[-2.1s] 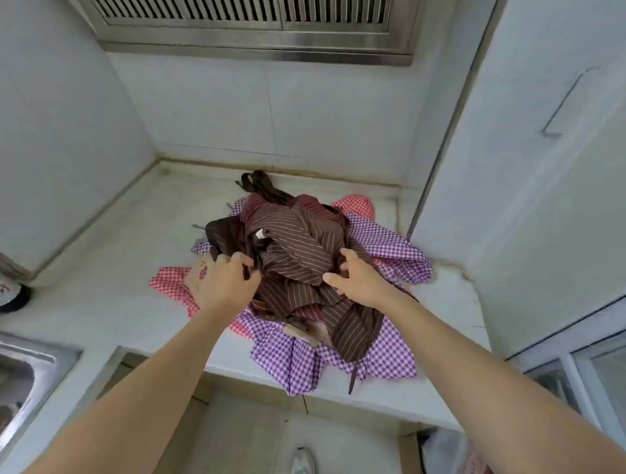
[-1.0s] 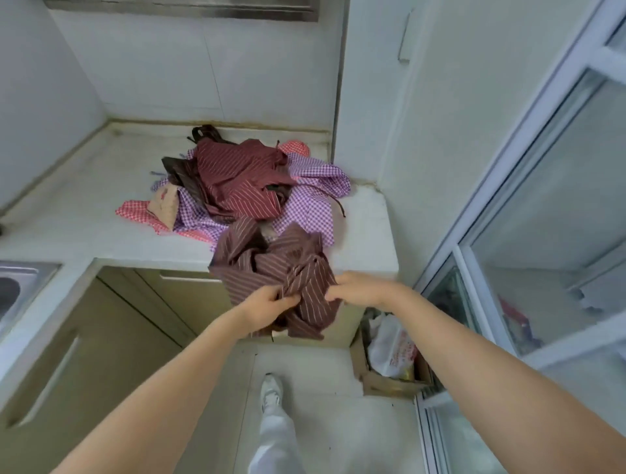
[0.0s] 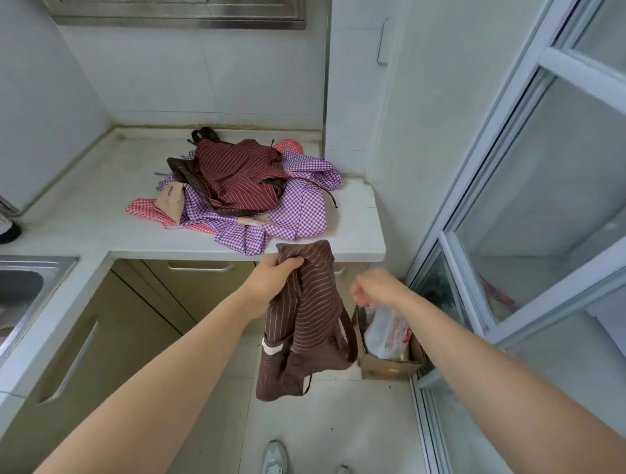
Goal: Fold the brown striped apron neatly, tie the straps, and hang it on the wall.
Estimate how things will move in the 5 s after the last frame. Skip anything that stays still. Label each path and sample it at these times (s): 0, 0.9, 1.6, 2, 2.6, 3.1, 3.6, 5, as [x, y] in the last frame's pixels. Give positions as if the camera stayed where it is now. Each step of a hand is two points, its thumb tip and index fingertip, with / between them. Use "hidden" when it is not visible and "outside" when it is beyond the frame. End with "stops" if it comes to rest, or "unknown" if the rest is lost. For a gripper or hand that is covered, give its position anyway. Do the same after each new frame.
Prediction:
brown striped apron: [305, 323] [295, 288] [295, 334] [296, 282] [300, 399] [296, 349] [298, 369] [287, 366]
left hand: [303, 257]/[307, 261] [256, 289]/[250, 299] [245, 282]/[254, 281] [231, 244]/[240, 242] [244, 329]/[239, 334] [242, 311]/[240, 300] [229, 363]/[230, 367] [279, 330]/[282, 305]
right hand: [355, 280]/[350, 292] [316, 270]/[319, 269] [342, 273]/[336, 279] [351, 233]/[349, 242] [347, 326]/[346, 328] [349, 305]/[355, 298] [351, 392]/[343, 388] [298, 313]/[296, 308]

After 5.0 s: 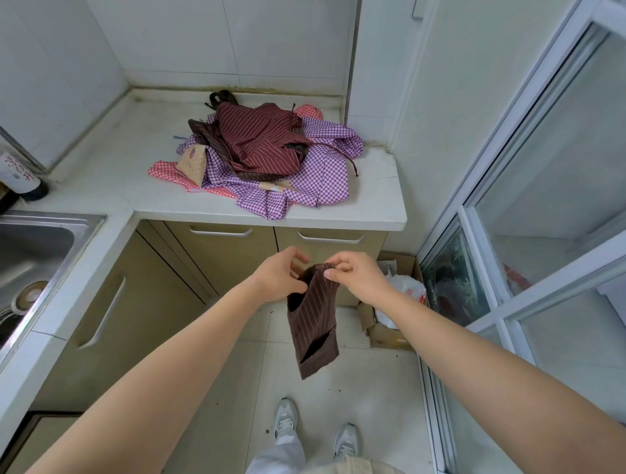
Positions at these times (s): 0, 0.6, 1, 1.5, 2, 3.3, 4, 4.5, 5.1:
brown striped apron: [313, 321] [327, 306] [305, 303] [263, 250] [225, 189] [269, 152] [280, 158] [274, 148] [279, 152]
left hand: [305, 287]/[308, 264] [318, 247]/[314, 255] [278, 204]/[291, 209] [253, 209]/[261, 195] [210, 129]/[218, 128] [262, 149]/[266, 140] [271, 154]/[275, 141] [276, 175]/[283, 164] [277, 182]/[280, 172]
right hand: [324, 271]/[322, 267] [327, 251]/[328, 237] [322, 286]/[321, 279] [246, 206]/[250, 205] [258, 199]/[258, 192] [271, 133]/[277, 113] [354, 184]/[377, 191] [354, 191]/[356, 192] [343, 200]/[348, 212]

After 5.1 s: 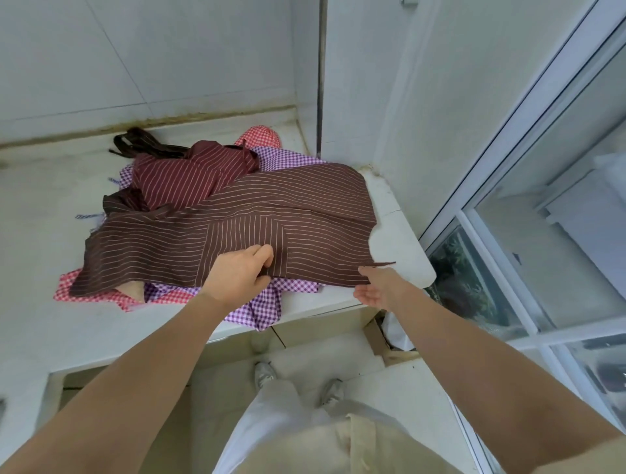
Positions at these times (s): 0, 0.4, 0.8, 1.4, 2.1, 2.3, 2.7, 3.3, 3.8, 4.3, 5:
brown striped apron: [249, 230] [245, 230] [246, 225] [256, 244] [245, 239] [247, 242] [250, 238] [256, 234] [250, 224] [251, 228] [238, 233]
left hand: [260, 277]/[262, 266] [260, 270]/[262, 259] [269, 266]/[268, 257] [242, 210]/[246, 202] [246, 185]/[245, 207] [247, 197]/[245, 214] [235, 190]/[238, 191] [223, 181]/[224, 191] [206, 158]/[211, 143] [202, 169]/[206, 150] [133, 189]/[147, 204]
right hand: [353, 272]/[359, 280] [364, 281]/[367, 286] [399, 225]/[402, 224] [323, 208]/[316, 203] [289, 187]/[289, 182] [288, 192]/[293, 205] [267, 165]/[279, 186] [260, 167]/[270, 183] [218, 151]/[220, 164] [259, 136]/[262, 140] [200, 160]/[186, 152]

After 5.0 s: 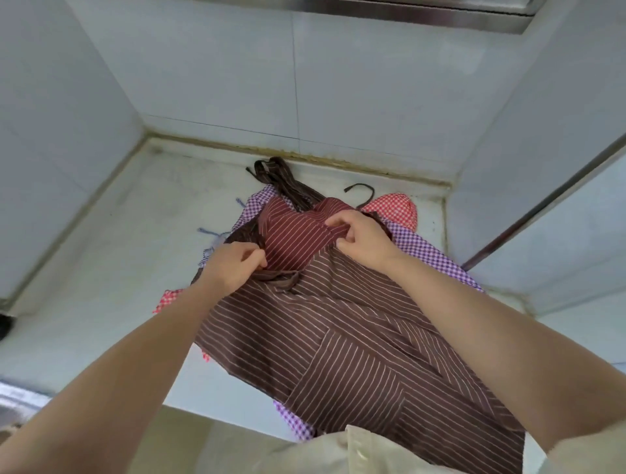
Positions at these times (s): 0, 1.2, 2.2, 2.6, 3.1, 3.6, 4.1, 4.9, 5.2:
brown striped apron: [347, 342] [358, 355] [360, 351] [358, 337] [358, 343] [342, 341] [346, 340] stops
left hand: [261, 248]/[268, 266] [378, 308]/[354, 319] [357, 267]/[360, 240] [349, 260]/[340, 241] [327, 271]/[321, 275] [289, 279]/[275, 286] [309, 292]/[298, 286] [296, 276]/[292, 281] [321, 261]/[303, 255]
right hand: [337, 240]/[326, 224] [405, 323]/[409, 336] [373, 241]/[360, 250] [397, 180]/[389, 183] [356, 262]/[359, 267] [338, 246]/[337, 245] [333, 253]/[332, 255] [339, 248]/[338, 242] [350, 248]/[348, 237]

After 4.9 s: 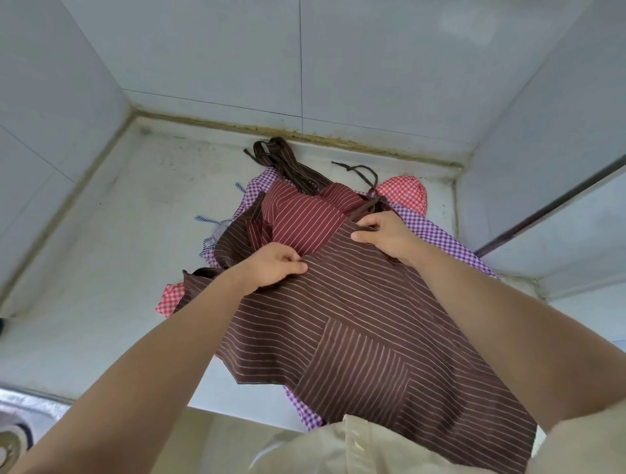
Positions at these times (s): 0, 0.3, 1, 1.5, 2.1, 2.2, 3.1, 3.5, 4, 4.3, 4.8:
brown striped apron: [357, 330] [359, 328] [371, 337] [369, 334] [380, 344] [386, 346] [402, 350] [401, 348] [405, 342] [413, 345] [416, 349]
left hand: [306, 267]/[302, 273] [332, 251]/[311, 244] [341, 233]/[335, 229] [340, 228]/[338, 226] [384, 249]/[397, 231] [438, 262]/[453, 255] [507, 319]/[495, 307] [499, 303]/[488, 297] [489, 283]/[494, 283] [505, 282]/[506, 277] [506, 298]/[505, 286]
right hand: [350, 237]/[348, 230] [362, 237]/[360, 225] [435, 288]/[442, 297] [419, 273]/[427, 284] [472, 288]/[482, 285] [486, 295]/[496, 310] [528, 344]/[535, 326] [515, 376]/[512, 386] [528, 432]/[515, 428] outside [551, 413]/[548, 437]

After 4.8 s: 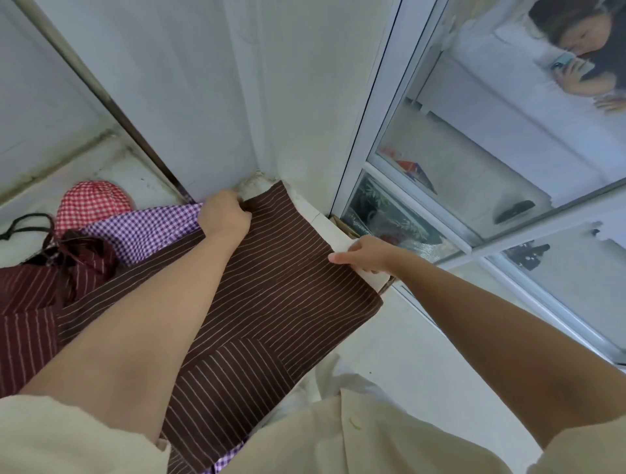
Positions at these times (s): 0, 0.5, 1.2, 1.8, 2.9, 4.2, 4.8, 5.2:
brown striped apron: [225, 321] [217, 323] [194, 346] [196, 347] [161, 400] [169, 407] [157, 430] [175, 404]
left hand: [245, 211]/[239, 201] [241, 215]/[240, 200] [267, 323]/[238, 291] [232, 356]/[195, 333] outside outside outside outside
right hand: [330, 257]/[346, 269] [283, 239]/[280, 222] [267, 291]/[257, 264] [251, 322]/[231, 296] [90, 442]/[74, 391] outside outside [98, 455]/[68, 448]

